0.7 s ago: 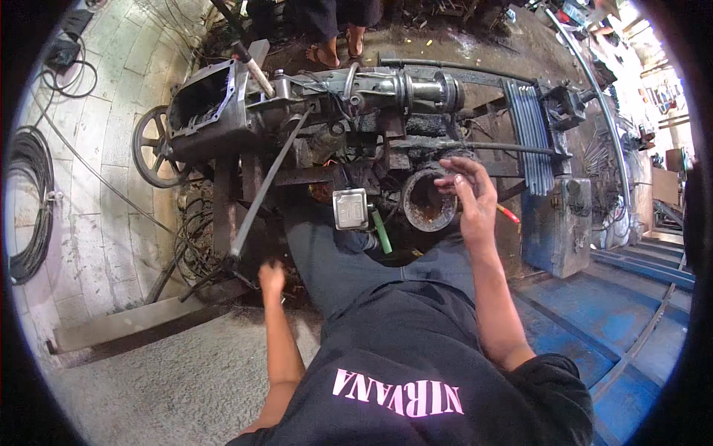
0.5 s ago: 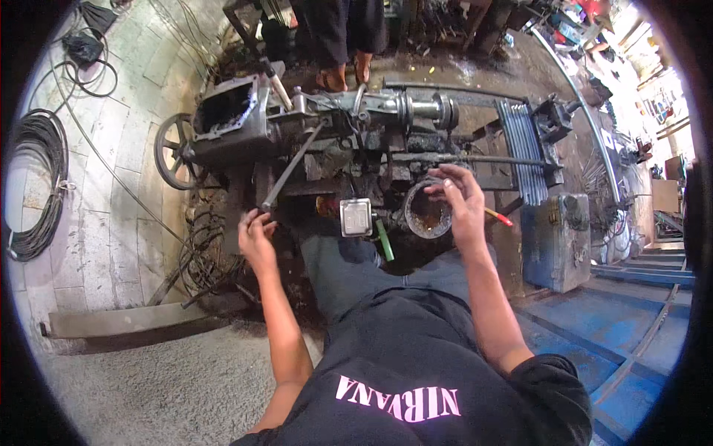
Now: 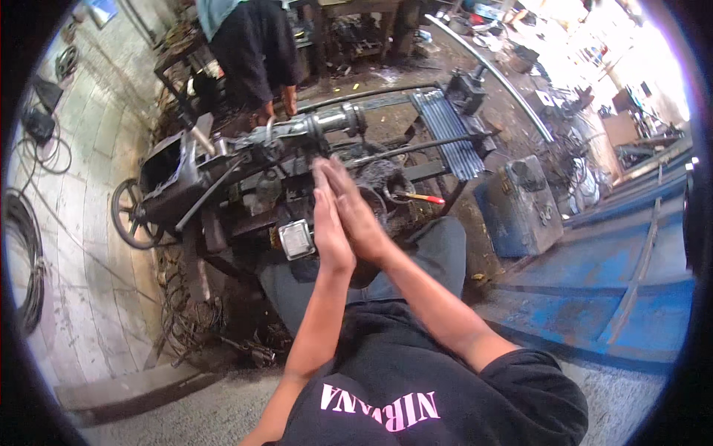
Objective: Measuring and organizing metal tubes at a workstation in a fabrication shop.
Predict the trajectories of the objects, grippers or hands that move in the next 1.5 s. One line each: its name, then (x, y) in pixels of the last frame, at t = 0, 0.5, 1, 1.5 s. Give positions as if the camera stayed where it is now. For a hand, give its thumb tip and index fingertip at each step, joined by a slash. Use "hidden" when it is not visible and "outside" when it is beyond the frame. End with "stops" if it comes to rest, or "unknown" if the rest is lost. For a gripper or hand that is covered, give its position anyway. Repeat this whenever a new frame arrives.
short gray metal tube: hidden (443, 136) (442, 142) (509, 206)
left hand: (309, 195)/(323, 165) (333, 212)/(310, 182) (335, 227)/(316, 198) (337, 230)/(329, 197)
right hand: (348, 189)/(335, 158) (458, 179)/(464, 173) (462, 176)/(466, 179) (567, 206)/(558, 216)

